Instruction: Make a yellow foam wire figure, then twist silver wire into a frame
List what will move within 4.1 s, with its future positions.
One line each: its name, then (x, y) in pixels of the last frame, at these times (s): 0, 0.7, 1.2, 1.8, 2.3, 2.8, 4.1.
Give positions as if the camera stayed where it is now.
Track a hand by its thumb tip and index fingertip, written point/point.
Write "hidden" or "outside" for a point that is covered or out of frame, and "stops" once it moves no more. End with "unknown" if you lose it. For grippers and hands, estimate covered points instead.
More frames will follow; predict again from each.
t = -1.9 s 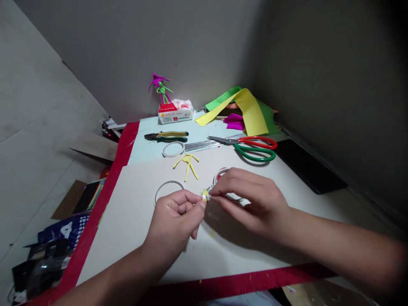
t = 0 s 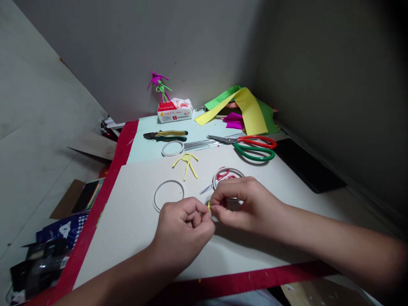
small yellow foam piece: (209, 206) (208, 202) (206, 196) (206, 196) (208, 209) (206, 208) (207, 197)
left hand: (209, 216)/(208, 224) (207, 212)/(206, 219) (205, 200)/(203, 207) (208, 199)/(201, 208) (210, 208)/(198, 221) (205, 207)/(204, 216) (209, 197)/(211, 205)
right hand: (219, 209)/(218, 216) (218, 204)/(216, 209) (221, 194)/(207, 192) (207, 205)/(206, 195) (216, 215)/(204, 211) (215, 213)/(209, 211) (211, 195)/(208, 199)

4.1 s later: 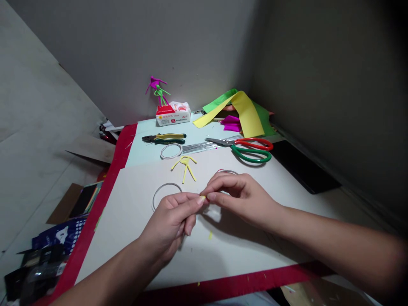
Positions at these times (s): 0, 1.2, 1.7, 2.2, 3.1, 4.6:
left hand: (207, 198)/(208, 206) (202, 202)/(207, 208) (204, 196)/(200, 211) (205, 201)/(205, 207) (205, 201)/(200, 214) (206, 201)/(201, 210)
right hand: (208, 196)/(205, 200) (209, 203)/(205, 203) (207, 200)/(201, 199) (207, 201)/(202, 199) (211, 203)/(203, 202) (225, 172)/(220, 174)

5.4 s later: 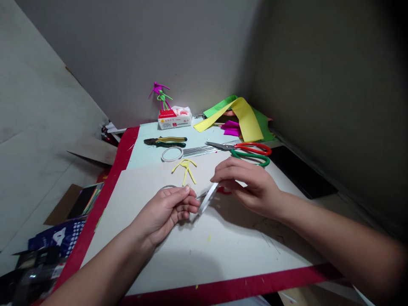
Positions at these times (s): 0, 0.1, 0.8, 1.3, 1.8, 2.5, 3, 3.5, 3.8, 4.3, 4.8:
small yellow foam piece: hidden hidden hidden hidden (203, 203) (203, 206) (203, 215) (202, 217) (200, 213) stops
thin white tape roll: (208, 198) (205, 204) (204, 207) (200, 202) (199, 199) (200, 204) (202, 214) (200, 213) (202, 213) (198, 219) (201, 214)
left hand: (195, 189)/(197, 197) (195, 188)/(198, 199) (207, 205)/(211, 212) (209, 201)/(212, 207) (208, 205)/(210, 210) (209, 208)/(212, 218) (214, 221)/(215, 234) (213, 225)/(216, 235) (212, 218)/(214, 232) (211, 208)/(214, 228) (209, 210)/(215, 223)
right hand: (224, 181)/(212, 183) (223, 185)/(211, 189) (219, 186)/(206, 183) (216, 201)/(205, 202) (216, 203)/(214, 207) (214, 208)/(211, 209) (218, 216)/(215, 221) (218, 215)/(215, 223) (214, 208)/(213, 216) (208, 200)/(214, 210) (217, 188)/(205, 181)

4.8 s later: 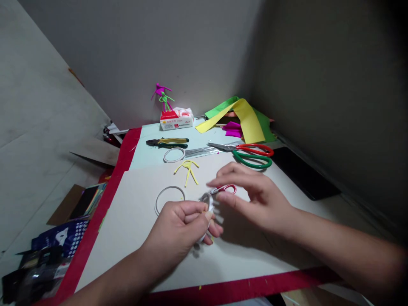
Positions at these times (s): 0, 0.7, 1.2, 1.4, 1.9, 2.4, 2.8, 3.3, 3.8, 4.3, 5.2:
small yellow foam piece: (204, 215) (206, 216) (205, 216) (206, 218) hidden hidden hidden hidden hidden (187, 198) (188, 200)
thin white tape roll: (205, 218) (209, 216) (205, 215) (206, 216) (207, 230) (213, 216) (223, 199) stops
left hand: (213, 213)/(219, 227) (214, 216)/(222, 234) (213, 218)/(219, 239) (213, 221)/(218, 241) (220, 222)/(222, 250) (202, 193)/(209, 206) (193, 187)/(198, 194) (195, 191)/(199, 190) (192, 194)/(198, 201) (189, 202)/(190, 210) (195, 201)/(193, 212)
right hand: (220, 192)/(209, 185) (223, 211)/(214, 217) (223, 214)/(216, 220) (223, 216)/(218, 225) (224, 219)/(221, 225) (217, 191)/(213, 177) (223, 184)/(216, 178) (211, 222)/(196, 187) (207, 237)/(193, 189) (210, 230)/(193, 196) (215, 215)/(196, 196)

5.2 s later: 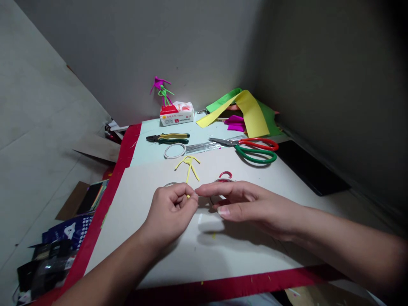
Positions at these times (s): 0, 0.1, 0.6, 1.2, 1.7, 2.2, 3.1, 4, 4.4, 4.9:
small yellow foam piece: (189, 197) (189, 197) (192, 205) hidden hidden hidden hidden hidden hidden (205, 197)
left hand: (195, 199)/(194, 209) (195, 200)/(194, 210) (193, 206)/(190, 218) (188, 205)/(185, 222) (187, 207)/(185, 224) (185, 207)/(182, 217) (202, 220)/(193, 223) (201, 218)/(195, 229) (203, 210)/(207, 218) (207, 191)/(208, 208)
right hand: (217, 214)/(197, 193) (217, 216)/(196, 196) (220, 232)/(194, 203) (222, 224)/(196, 202) (221, 219)/(199, 202) (218, 200)/(208, 191) (214, 218)/(210, 218) (213, 221)/(209, 218) (222, 191)/(221, 197) (215, 192)/(215, 195)

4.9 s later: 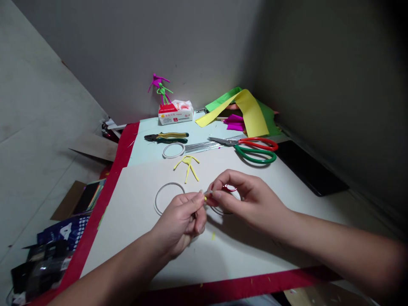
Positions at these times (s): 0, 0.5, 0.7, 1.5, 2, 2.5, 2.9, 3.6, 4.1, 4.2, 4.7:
left hand: (207, 192)/(208, 210) (208, 195)/(211, 211) (207, 200)/(211, 213) (211, 202)/(207, 192) (211, 202)/(211, 226) (212, 202)/(214, 220) (212, 199)/(216, 207) (211, 195)/(214, 194) (212, 199)/(212, 197) (212, 201)/(212, 198) (209, 204)/(210, 202)
right hand: (215, 194)/(215, 197) (213, 197)/(210, 200) (213, 198)/(210, 202) (211, 192)/(213, 193) (213, 197)/(209, 199) (215, 200)/(211, 202) (216, 194)/(209, 197) (214, 192)/(211, 195) (216, 194)/(216, 199) (216, 196)/(217, 200) (215, 200)/(219, 208)

